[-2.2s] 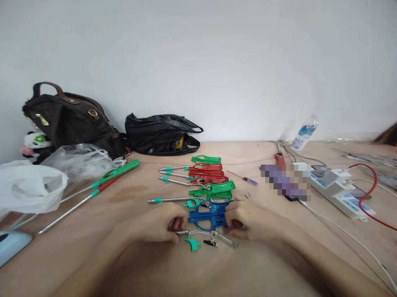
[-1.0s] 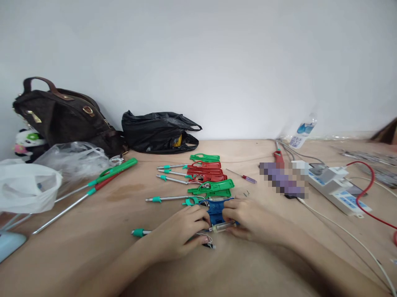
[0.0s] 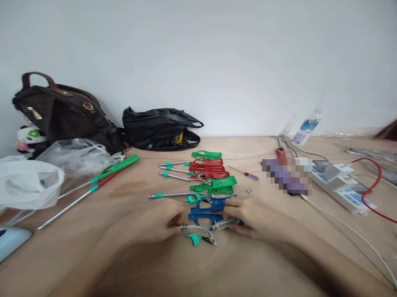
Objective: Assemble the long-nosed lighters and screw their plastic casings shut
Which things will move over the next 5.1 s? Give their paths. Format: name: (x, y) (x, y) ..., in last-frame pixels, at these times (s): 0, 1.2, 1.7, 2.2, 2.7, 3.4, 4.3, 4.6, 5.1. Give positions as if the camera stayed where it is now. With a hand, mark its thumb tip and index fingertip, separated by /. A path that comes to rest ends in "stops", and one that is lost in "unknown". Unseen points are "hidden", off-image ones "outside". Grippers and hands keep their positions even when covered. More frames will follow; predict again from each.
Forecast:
metal lighter nozzle with wires and clear fuel tank: (191, 227) (195, 215) (195, 216) (197, 216) (197, 215) (202, 216) (160, 220) stops
teal plastic trigger: (195, 239) (195, 239) (195, 239) (195, 239) (195, 239) hidden (209, 222) stops
left hand: (174, 227)/(175, 229) (188, 214)/(187, 218) (186, 214)/(186, 218) (186, 220)/(186, 221) (187, 221)/(188, 219) unknown
right hand: (232, 225)/(229, 226) (237, 221)/(231, 218) (236, 217)/(232, 218) (237, 214)/(233, 217) (227, 219)/(227, 220) (225, 223)/(225, 224) (228, 220)/(225, 222) stops

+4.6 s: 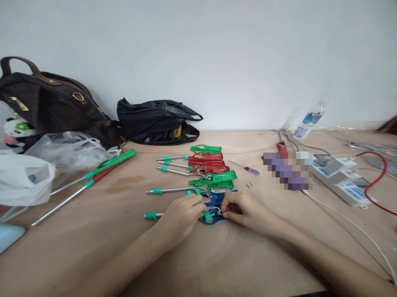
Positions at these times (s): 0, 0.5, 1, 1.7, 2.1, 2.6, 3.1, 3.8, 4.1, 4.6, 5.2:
left hand: (201, 209)/(205, 216) (204, 209)/(207, 215) (208, 213)/(209, 215) (214, 212)/(208, 213) (212, 210)/(210, 211) (211, 210)/(211, 212) (207, 208)/(206, 211) (207, 210)/(206, 212) (210, 212)/(209, 213) stops
right hand: (226, 214)/(223, 216) (226, 213)/(224, 216) (227, 211)/(224, 215) (228, 212)/(224, 216) (226, 211)/(224, 214) (227, 214)/(223, 215) (226, 205)/(223, 210) (226, 209)/(223, 211) (226, 211)/(223, 213) (226, 213)/(223, 216) (228, 215)/(224, 217)

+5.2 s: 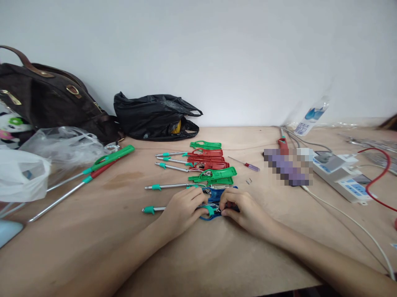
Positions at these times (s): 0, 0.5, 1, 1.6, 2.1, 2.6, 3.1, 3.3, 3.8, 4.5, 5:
left hand: (210, 207)/(206, 208) (208, 205)/(205, 210) (207, 206)/(205, 209) (207, 206)/(208, 203) (206, 206)/(209, 202) (204, 206)/(208, 203) (200, 207)/(207, 205) (200, 204)/(207, 205) (203, 202)/(203, 209) (207, 204)/(206, 206) (202, 205)/(211, 204)
right hand: (227, 211)/(223, 213) (227, 210)/(225, 213) (228, 210)/(225, 214) (227, 208)/(226, 214) (226, 207)/(225, 214) (228, 207)/(225, 212) (229, 208)/(224, 210) (232, 207)/(224, 207) (229, 200)/(225, 202) (229, 203)/(224, 205) (227, 203)/(223, 206)

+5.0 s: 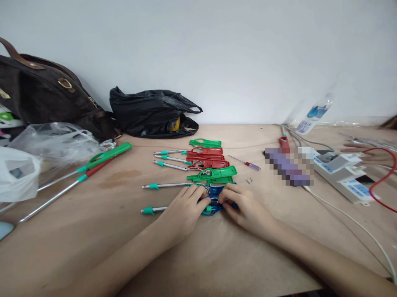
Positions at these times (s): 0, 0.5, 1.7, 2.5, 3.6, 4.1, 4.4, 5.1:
metal lighter nozzle with wires and clear fuel tank: (159, 210) (149, 210) (199, 200) (201, 198) (206, 199) (161, 203) stops
left hand: (201, 205)/(210, 204) (197, 200)/(199, 207) (193, 199)/(194, 203) (194, 199)/(198, 204) (193, 201)/(200, 203) (196, 201)/(202, 202) (196, 204)/(201, 202) (197, 206)/(203, 204)
right hand: (227, 203)/(222, 207) (228, 204)/(222, 207) (228, 204)/(221, 208) (227, 203)/(222, 207) (224, 206)/(213, 202) (224, 207)/(215, 203) (224, 207)/(213, 203) (221, 207)/(206, 200)

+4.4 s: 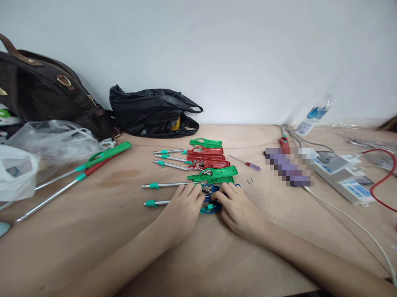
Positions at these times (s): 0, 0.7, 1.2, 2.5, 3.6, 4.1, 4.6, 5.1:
teal plastic trigger: (209, 207) (209, 207) (209, 207) (205, 200) (210, 204) stops
left hand: (196, 204)/(201, 202) (198, 206)/(204, 205) (194, 206)/(202, 206) (203, 200)/(207, 202) (206, 198)/(209, 204) (210, 201)/(211, 204) (211, 200)/(211, 202) (210, 200)/(211, 196)
right hand: (225, 207)/(214, 203) (222, 207)/(207, 200) (224, 209)/(211, 204) (225, 200)/(224, 204) (224, 202)/(223, 205) (224, 201)/(223, 205) (227, 204)/(224, 209) (228, 203)/(225, 208)

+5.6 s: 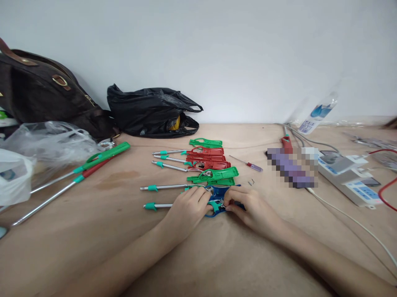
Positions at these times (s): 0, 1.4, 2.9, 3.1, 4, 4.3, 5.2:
metal lighter nozzle with wires and clear fuel tank: (163, 206) (163, 206) (191, 206) stops
blue lighter casing half: (220, 209) (218, 210) (209, 207) stops
left hand: (214, 203)/(211, 199) (209, 202)/(209, 211) (187, 207)/(187, 209) (186, 204)/(188, 211) (189, 204)/(189, 214) (188, 204)/(187, 214) (187, 205)/(187, 212)
right hand: (230, 204)/(226, 210) (224, 206)/(223, 212) (215, 214)/(208, 211) stops

